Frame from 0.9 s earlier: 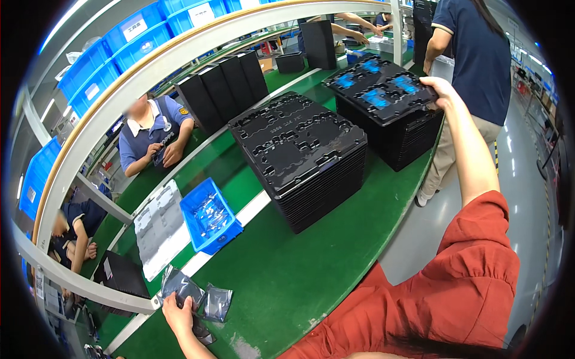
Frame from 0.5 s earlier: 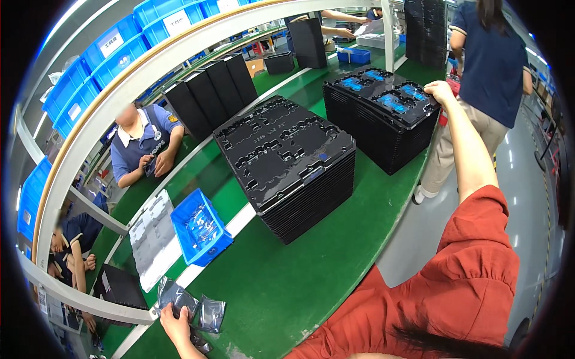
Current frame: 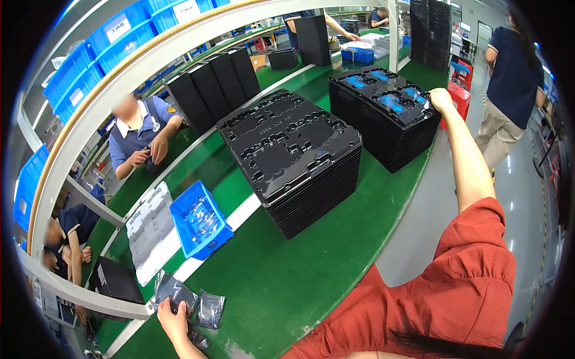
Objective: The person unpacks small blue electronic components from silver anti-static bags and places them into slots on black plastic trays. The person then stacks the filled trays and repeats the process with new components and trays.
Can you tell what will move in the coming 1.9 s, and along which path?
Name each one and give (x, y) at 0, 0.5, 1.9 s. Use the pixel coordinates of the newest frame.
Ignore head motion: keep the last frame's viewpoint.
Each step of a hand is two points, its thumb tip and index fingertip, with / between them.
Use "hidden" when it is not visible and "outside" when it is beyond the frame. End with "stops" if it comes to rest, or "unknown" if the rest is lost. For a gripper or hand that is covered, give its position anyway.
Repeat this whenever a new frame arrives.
black plastic tray with blue components: (385, 94) (383, 96) (366, 118)
stack of filled black trays: (388, 136) (384, 140) (375, 158)
left hand: (182, 306)/(167, 300) (183, 304)/(168, 297) (193, 317)/(165, 298)
right hand: (430, 93)/(430, 95) (426, 103)/(430, 107) (225, 325)/(211, 311)

